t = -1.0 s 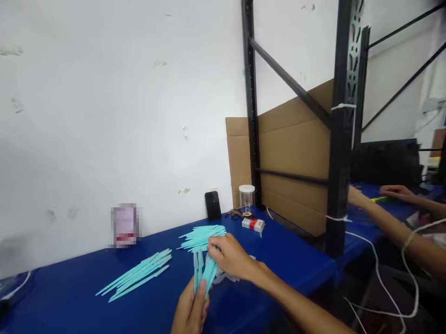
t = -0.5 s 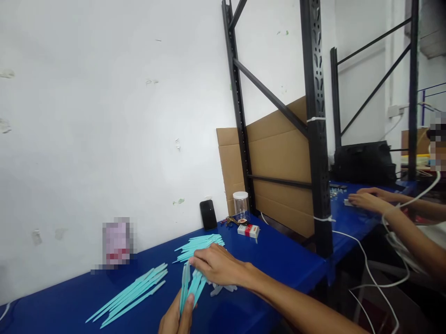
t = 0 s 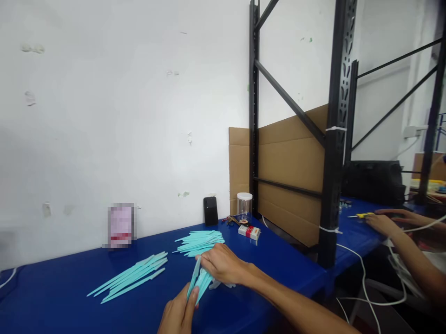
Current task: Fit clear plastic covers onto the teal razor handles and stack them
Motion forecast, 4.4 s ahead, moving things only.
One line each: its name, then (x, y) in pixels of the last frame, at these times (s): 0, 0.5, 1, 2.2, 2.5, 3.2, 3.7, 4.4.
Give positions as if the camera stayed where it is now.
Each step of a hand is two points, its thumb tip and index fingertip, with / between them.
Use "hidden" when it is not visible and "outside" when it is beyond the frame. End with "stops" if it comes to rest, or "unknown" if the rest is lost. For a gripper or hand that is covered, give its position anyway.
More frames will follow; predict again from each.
bunch of teal razor handles: (199, 280) (193, 278) (190, 277) (187, 239) (193, 236) hidden hidden hidden
handful of clear plastic covers: hidden (240, 231) (234, 249) hidden hidden hidden hidden hidden
left hand: (201, 285)/(204, 297) (194, 289)/(196, 292) (187, 282)/(188, 288) (181, 246)/(184, 247) (188, 239)/(191, 238) (188, 237)/(193, 234) (178, 271)/(182, 291) (137, 285)/(136, 274)
right hand: (199, 261)/(213, 273) (244, 228)/(249, 244) (234, 245)/(234, 250) (238, 237)/(238, 243) (237, 237)/(238, 243) (238, 236)/(238, 242) (234, 235)/(234, 247) (222, 238)/(227, 255)

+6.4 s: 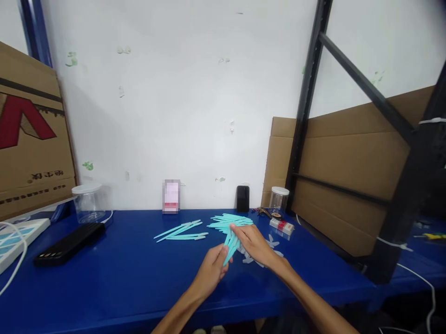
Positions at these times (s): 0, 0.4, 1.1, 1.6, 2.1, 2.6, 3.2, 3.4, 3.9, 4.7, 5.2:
bunch of teal razor handles: (231, 245) (239, 249) (235, 250) (236, 251) (241, 254) (243, 254) (237, 249) (235, 246) (223, 222) (223, 215) hidden
left hand: (232, 244)/(233, 261) (243, 252)/(241, 262) (242, 252)/(244, 255) (238, 250)/(244, 256) (244, 256)/(242, 273) (244, 255)/(241, 272) (240, 252)/(233, 268) (238, 251)/(232, 266) (223, 230)/(221, 235) (223, 215)/(222, 218) (224, 216)/(225, 217)
right hand: (232, 225)/(246, 242) (240, 227)/(246, 242) (239, 235)/(248, 246) (238, 232)/(249, 244) (239, 235)/(256, 248) (237, 237)/(255, 249) (264, 225)/(265, 219) (259, 231)/(260, 225) (262, 234)/(259, 237) (272, 227)/(268, 231) (272, 227)/(269, 231)

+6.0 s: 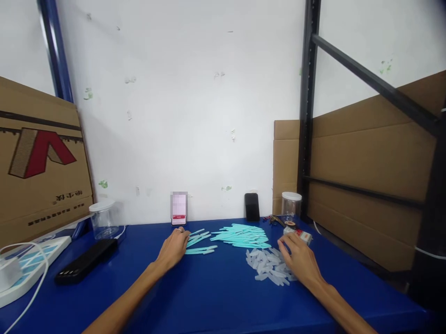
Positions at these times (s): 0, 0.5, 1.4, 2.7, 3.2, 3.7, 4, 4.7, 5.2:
bunch of teal razor handles: (193, 237) (198, 236) (221, 234) (234, 261) (234, 238) (227, 235) (230, 238) (232, 241) (233, 242)
left hand: (191, 236)/(192, 241) (195, 242)/(195, 235) (231, 235)/(228, 235) (250, 267)/(245, 263) (235, 243)/(233, 259) (230, 239)/(227, 251) (231, 239)/(230, 254) (232, 244)/(232, 260) (234, 243)/(231, 258)
right hand: (281, 242)/(280, 245) (281, 242)/(280, 246) (238, 215)/(234, 215) (236, 235)/(244, 245) (239, 224)/(247, 237) (227, 221)/(235, 231) (230, 222)/(233, 230) (230, 231)/(230, 228) (234, 230)/(234, 226)

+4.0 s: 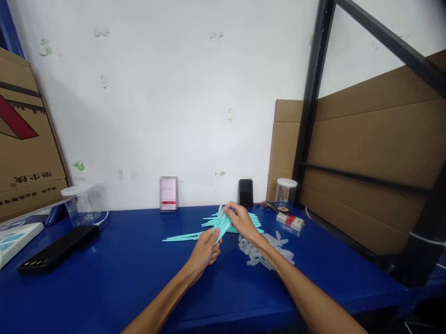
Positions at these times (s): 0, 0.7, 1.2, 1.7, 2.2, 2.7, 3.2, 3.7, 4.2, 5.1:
bunch of teal razor handles: (222, 225) (223, 227) (225, 228) (224, 227) (225, 214) (227, 214) hidden hidden hidden hidden
bunch of teal razor handles: (183, 238) (183, 238) (183, 238) (183, 238) (183, 238) (183, 238) (183, 238) (195, 234) (185, 251) (213, 242)
left hand: (222, 226)/(220, 240) (223, 230)/(222, 246) (225, 229)/(222, 244) (222, 230)/(219, 245) (219, 220)/(217, 224) (225, 216)/(220, 219) (218, 210)/(221, 203) (179, 240)/(180, 239) (167, 256)/(175, 253) (224, 239)/(225, 243)
right hand: (222, 207)/(225, 216) (222, 217)/(222, 213) (226, 215)/(226, 212) (263, 212)/(264, 209) (265, 231)/(263, 237) (272, 229)/(268, 231) (275, 227)/(271, 230) (278, 225)/(275, 227) (277, 226)/(273, 228) (200, 206)/(207, 221)

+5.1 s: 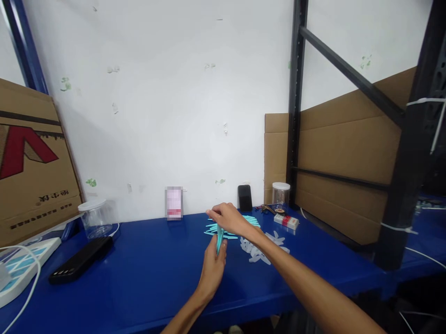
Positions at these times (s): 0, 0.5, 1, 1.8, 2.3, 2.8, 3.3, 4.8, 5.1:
bunch of teal razor handles: (220, 238) (205, 251) (203, 252) (228, 244) (227, 246) (226, 249) (233, 254) (235, 234) (231, 227)
left hand: (228, 240)/(228, 244) (225, 244)/(222, 259) (221, 245)/(220, 259) (231, 246)/(234, 261) (231, 245)/(236, 262) (232, 245)/(236, 261) (238, 251)/(241, 267) (228, 243)/(229, 249) (224, 235)/(223, 238)
right hand: (205, 212)/(212, 225) (200, 223)/(203, 233) (199, 237)/(208, 242) (230, 220)/(245, 237) (229, 224)/(243, 242) (231, 235)/(240, 245) (230, 233)/(242, 245) (261, 233)/(261, 237) (261, 221)/(261, 219)

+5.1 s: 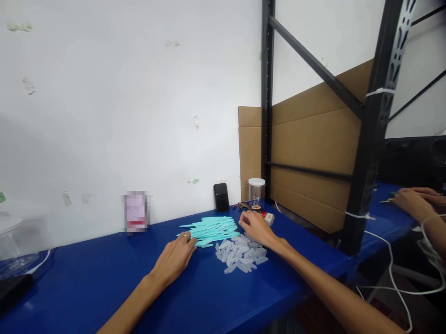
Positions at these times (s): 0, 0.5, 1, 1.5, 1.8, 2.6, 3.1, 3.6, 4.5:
left hand: (195, 246)/(196, 249) (200, 246)/(202, 222) (204, 248)/(205, 217) (206, 246)/(209, 219) (206, 245)/(208, 219) (211, 243)/(213, 218) (203, 240)/(204, 221) (198, 242)/(200, 222) (198, 241)/(201, 222)
right hand: (238, 222)/(238, 220) (226, 217)/(227, 212) (222, 219)/(223, 214) (236, 225)/(235, 226) (231, 216)/(232, 212) (223, 221)/(223, 216) (212, 222)/(213, 217) (214, 219)/(214, 214) (232, 232)/(232, 226)

